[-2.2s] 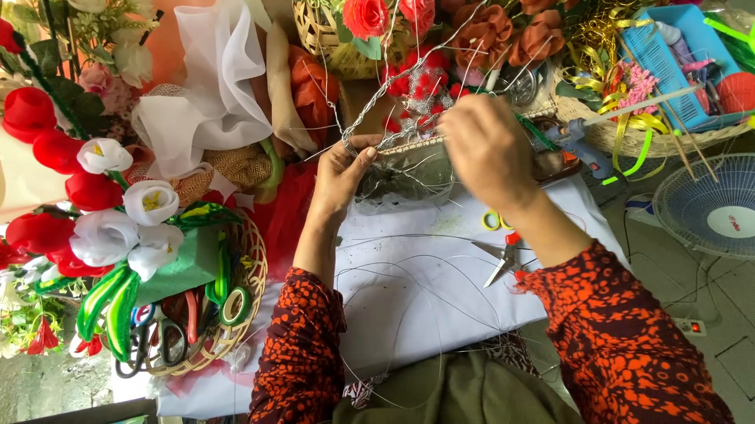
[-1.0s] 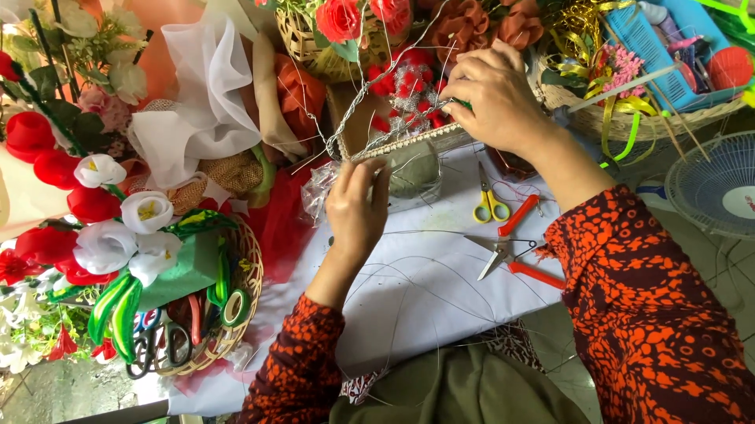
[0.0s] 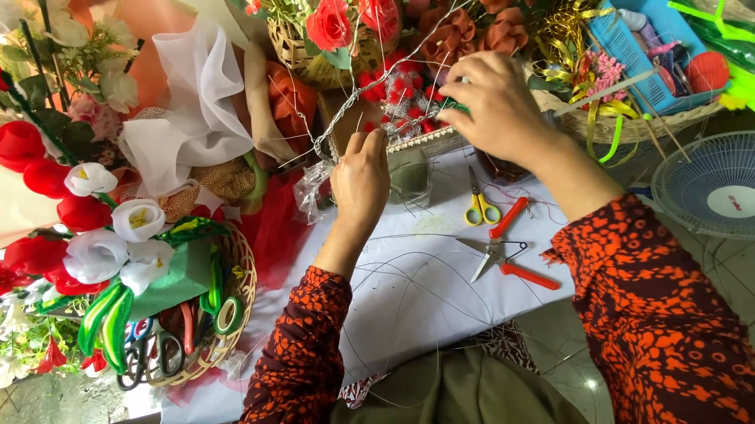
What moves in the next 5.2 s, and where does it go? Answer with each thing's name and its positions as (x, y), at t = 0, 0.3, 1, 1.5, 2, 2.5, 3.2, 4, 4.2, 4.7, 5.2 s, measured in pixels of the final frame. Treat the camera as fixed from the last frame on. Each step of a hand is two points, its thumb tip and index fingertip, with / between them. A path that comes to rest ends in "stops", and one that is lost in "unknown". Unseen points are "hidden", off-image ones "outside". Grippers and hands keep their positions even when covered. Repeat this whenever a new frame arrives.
left hand: (382, 140)/(379, 136) (381, 142)/(381, 137) (389, 140)/(380, 144) stops
right hand: (443, 112)/(442, 91) (425, 117)/(425, 104) (442, 131)/(422, 117) (427, 121)/(425, 120) (430, 145)/(430, 130) (435, 148)/(437, 136) (430, 152)/(438, 136) (475, 90)/(467, 74) (466, 96)/(463, 85) (459, 96)/(456, 75) (468, 85)/(457, 63)

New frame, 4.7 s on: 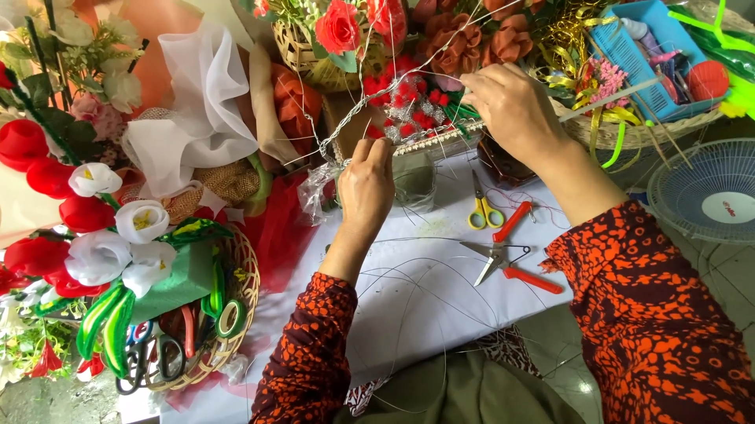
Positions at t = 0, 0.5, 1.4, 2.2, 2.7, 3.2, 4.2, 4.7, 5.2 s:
left hand: (390, 147)/(385, 154) (391, 146)/(385, 152) (394, 148)/(386, 155) (391, 146)/(385, 154) (393, 146)/(386, 150) (389, 146)/(389, 144) (389, 147)/(388, 142) stops
right hand: (465, 100)/(463, 79) (475, 89)/(464, 67) (500, 83)/(501, 87) (522, 93)/(512, 90) (518, 92)/(508, 76) (513, 125)/(515, 115) (503, 142)/(512, 115) (473, 155)/(467, 148) (494, 146)/(489, 136)

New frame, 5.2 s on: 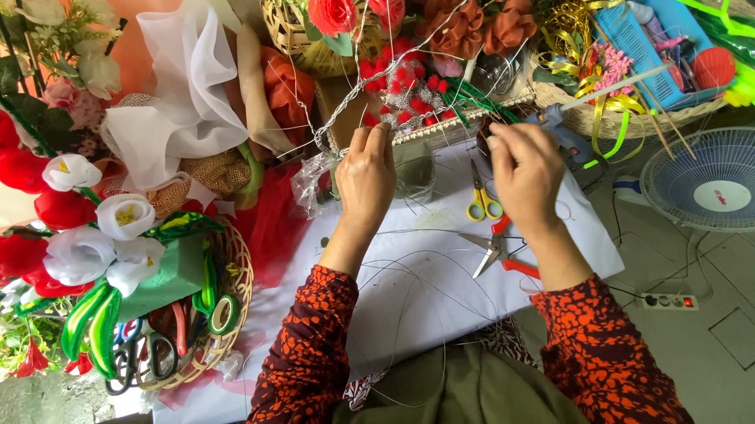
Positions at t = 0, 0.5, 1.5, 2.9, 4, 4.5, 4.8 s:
twisted silver wire tree on a plastic-wrapped green base: (365, 125) (366, 123) (353, 138) (359, 135) (357, 140) (374, 132) (378, 129)
left hand: (392, 136)/(389, 129) (394, 136)/(391, 116) (327, 161)/(306, 150) (335, 148)/(343, 148) (336, 156)/(312, 160) (371, 82)/(360, 99) (362, 78)/(358, 116)
right hand: (496, 137)/(491, 128) (515, 107)/(515, 95) (416, 139)/(406, 122) (421, 60)/(414, 20) (422, 78)/(420, 39) (427, 76)/(419, 42) (426, 86)/(419, 55)

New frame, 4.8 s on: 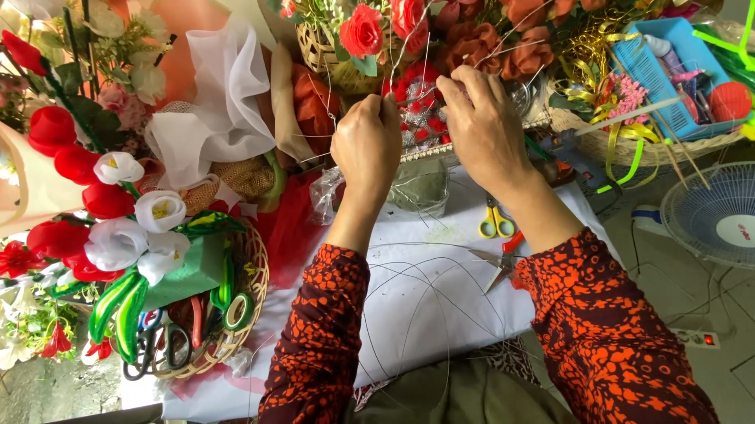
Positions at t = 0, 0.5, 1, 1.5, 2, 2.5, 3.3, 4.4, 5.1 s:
twisted silver wire tree on a plastic-wrapped green base: (399, 144) (400, 144) (398, 147) (380, 151) (380, 151) (380, 151) (380, 151) (376, 146) (376, 143)
long thin looped wire: (416, 277) (416, 277) (416, 277) (416, 277) (416, 277) (387, 286) (384, 272) (404, 258) (404, 258)
left hand: (387, 97)/(381, 131) (382, 98)/(382, 131) (387, 106)/(375, 92) (401, 157)/(402, 128) (355, 272)/(358, 258) (350, 318)/(353, 288) (350, 296)/(352, 273) (349, 176)/(334, 155) (353, 154)/(364, 151)
right hand: (446, 107)/(441, 78) (443, 109)/(441, 83) (456, 102)/(453, 75) (492, 196)/(484, 181) (428, 289)/(424, 268) (410, 300)/(401, 281) (405, 291)/(397, 275) (424, 281)/(416, 264) (463, 141)/(455, 122)

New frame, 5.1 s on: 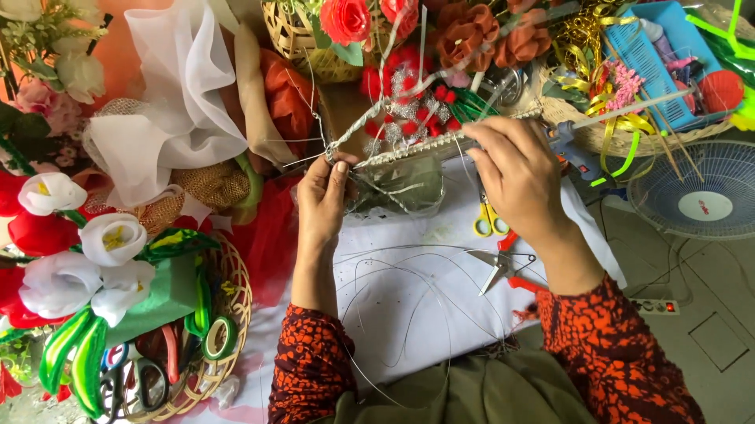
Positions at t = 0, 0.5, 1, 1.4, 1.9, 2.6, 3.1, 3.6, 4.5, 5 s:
left hand: (344, 160)/(356, 157) (341, 159)/(352, 155) (338, 160)/(349, 159) (353, 164)/(352, 151) (375, 185)/(359, 178) (381, 180)/(361, 171) (367, 168)/(377, 162) (361, 168)/(372, 165) (360, 164)/(372, 161) (361, 167)/(371, 155)
right hand: (473, 148)/(463, 127) (451, 158)/(452, 138) (444, 156)/(451, 142) (451, 152)/(451, 125) (454, 147)/(451, 135) (458, 140)/(453, 126) (457, 155)/(456, 136) (418, 206)/(418, 201) (418, 204)/(417, 203) (438, 205)/(435, 191)

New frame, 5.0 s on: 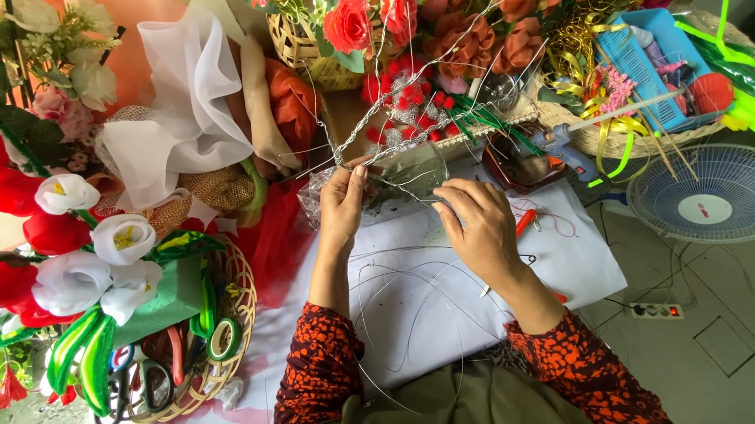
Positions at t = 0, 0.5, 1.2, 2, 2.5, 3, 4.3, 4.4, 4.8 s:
long thin looped wire: (408, 271) (408, 271) (400, 278) (400, 281) (403, 282) (399, 278) (416, 294) (423, 296) (432, 306)
left hand: (363, 167)/(372, 156) (367, 170)/(364, 149) (351, 242)/(351, 237) (358, 257)/(353, 258) (356, 265)/(355, 264) (341, 272)/(341, 275) (399, 323)/(396, 311) (389, 316)/(367, 288) (382, 339)/(359, 303)
right hand: (438, 202)/(435, 190) (447, 209)/(442, 197) (448, 252)/(438, 246) (439, 246)/(432, 240) (433, 253)/(423, 248) (436, 244)/(431, 242) (457, 311)/(433, 310) (475, 296)/(453, 302) (541, 272)/(522, 286)

